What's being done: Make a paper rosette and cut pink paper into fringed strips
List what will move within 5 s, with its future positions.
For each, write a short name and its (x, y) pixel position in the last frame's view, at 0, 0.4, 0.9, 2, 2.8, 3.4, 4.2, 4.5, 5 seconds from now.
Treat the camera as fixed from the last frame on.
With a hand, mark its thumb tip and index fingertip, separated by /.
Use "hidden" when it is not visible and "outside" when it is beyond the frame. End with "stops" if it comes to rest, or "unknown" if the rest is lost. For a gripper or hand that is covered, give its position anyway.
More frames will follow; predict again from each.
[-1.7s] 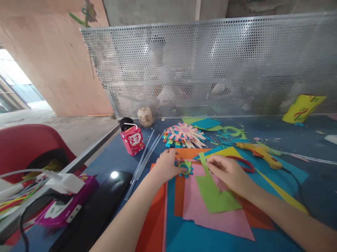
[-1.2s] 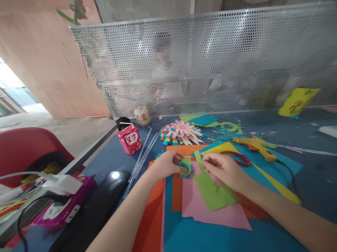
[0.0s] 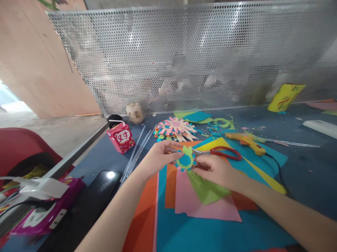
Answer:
small green paper strip: (192, 175) (193, 177) (193, 169) (182, 147) (175, 136) (174, 131) (180, 137) stops
blue and green paper rosette: (185, 160) (184, 162) (184, 154) (175, 159) stops
left hand: (185, 154)/(183, 148) (185, 155)/(183, 149) (184, 148)/(179, 145) (181, 150)/(182, 153) (173, 141)/(172, 141) (175, 137)/(172, 138) (180, 141)/(178, 143) stops
right hand: (192, 169)/(196, 174) (193, 170)/(200, 174) (194, 163)/(195, 168) (210, 163)/(215, 154) unknown

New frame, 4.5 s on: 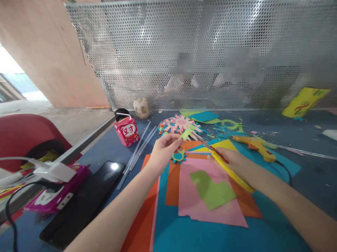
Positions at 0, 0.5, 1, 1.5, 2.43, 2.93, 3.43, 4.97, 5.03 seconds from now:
small green paper strip: (186, 134) (186, 134) (182, 134) (182, 140) (182, 131) (183, 131) stops
left hand: (185, 139)/(182, 140) (185, 140)/(182, 140) (182, 139)/(180, 140) (184, 141)/(181, 141) (180, 134)/(177, 134) (181, 134)/(179, 135) stops

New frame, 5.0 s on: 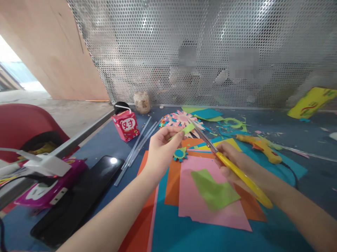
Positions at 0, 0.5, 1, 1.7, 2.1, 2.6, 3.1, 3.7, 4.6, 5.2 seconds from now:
small green paper strip: (187, 129) (188, 131) (189, 130) (201, 143) (210, 156) (195, 142) (188, 138) (197, 144) (196, 143) (194, 141)
yellow hot glue gun: (261, 146) (261, 146) (261, 146) (261, 146) (261, 146) (261, 141) (260, 129) (241, 126) stops
left hand: (185, 131)/(184, 132) (186, 133)/(184, 134) (187, 133)/(184, 134) (197, 146)/(191, 138) (208, 161)/(206, 155) (199, 146)/(196, 149) (192, 142)/(188, 146) (200, 148)/(200, 153) (198, 147)/(200, 151) (197, 145)/(198, 150)

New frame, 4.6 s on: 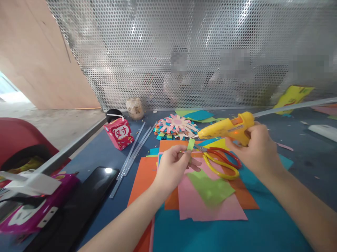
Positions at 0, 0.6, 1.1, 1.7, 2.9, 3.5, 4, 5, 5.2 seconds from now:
left hand: (192, 150)/(194, 154) (191, 148)/(192, 153) (190, 147)/(189, 150) (189, 147)/(189, 151) (190, 150)/(192, 154) (189, 152)/(191, 155) (188, 150)/(190, 153) (189, 149)/(190, 155) (191, 145)/(190, 149)
right hand: (228, 137)/(241, 137) (229, 137)/(242, 136) (229, 137)/(242, 138) (229, 138)/(242, 140) (228, 140)/(239, 141) (226, 139)/(239, 142) (230, 138)/(240, 139) (224, 134)/(239, 131) (231, 131)/(243, 126)

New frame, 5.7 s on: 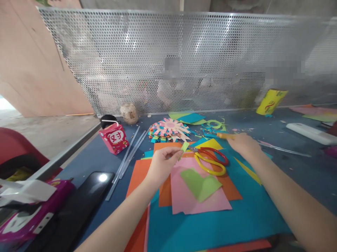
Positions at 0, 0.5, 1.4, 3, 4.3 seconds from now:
small green paper strip: (184, 147) (183, 147) (197, 148) (189, 162) (193, 155)
blue and green paper rosette: hidden hidden (168, 158) (183, 159) (187, 152)
left hand: (184, 151)/(183, 154) (184, 148)/(180, 153) (171, 147)/(167, 146) (183, 159)/(177, 144) (128, 124)/(124, 125)
right hand: (230, 137)/(237, 136) (189, 153)/(184, 155) (197, 147)/(198, 152) (190, 163)/(190, 170) (193, 153)/(195, 160)

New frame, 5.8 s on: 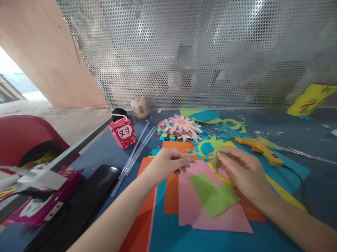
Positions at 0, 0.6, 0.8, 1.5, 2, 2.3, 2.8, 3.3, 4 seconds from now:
small green paper strip: (215, 155) (223, 150) (211, 159) (206, 165) (206, 168) stops
blue and green paper rosette: (207, 148) (194, 144) (190, 140) (198, 147) (199, 150) stops
left hand: (196, 160)/(191, 168) (192, 150)/(183, 146) (189, 147)/(183, 150) (197, 151)/(187, 158) (199, 155)/(194, 151) (200, 157)/(194, 153) (199, 155)/(192, 155) stops
right hand: (215, 154)/(215, 157) (223, 149)/(220, 150) (210, 154)/(210, 162) (204, 160)/(208, 168) (201, 164)/(206, 169) (202, 163)/(208, 171) (205, 164)/(208, 168) (204, 163)/(205, 161) (204, 165)/(206, 163)

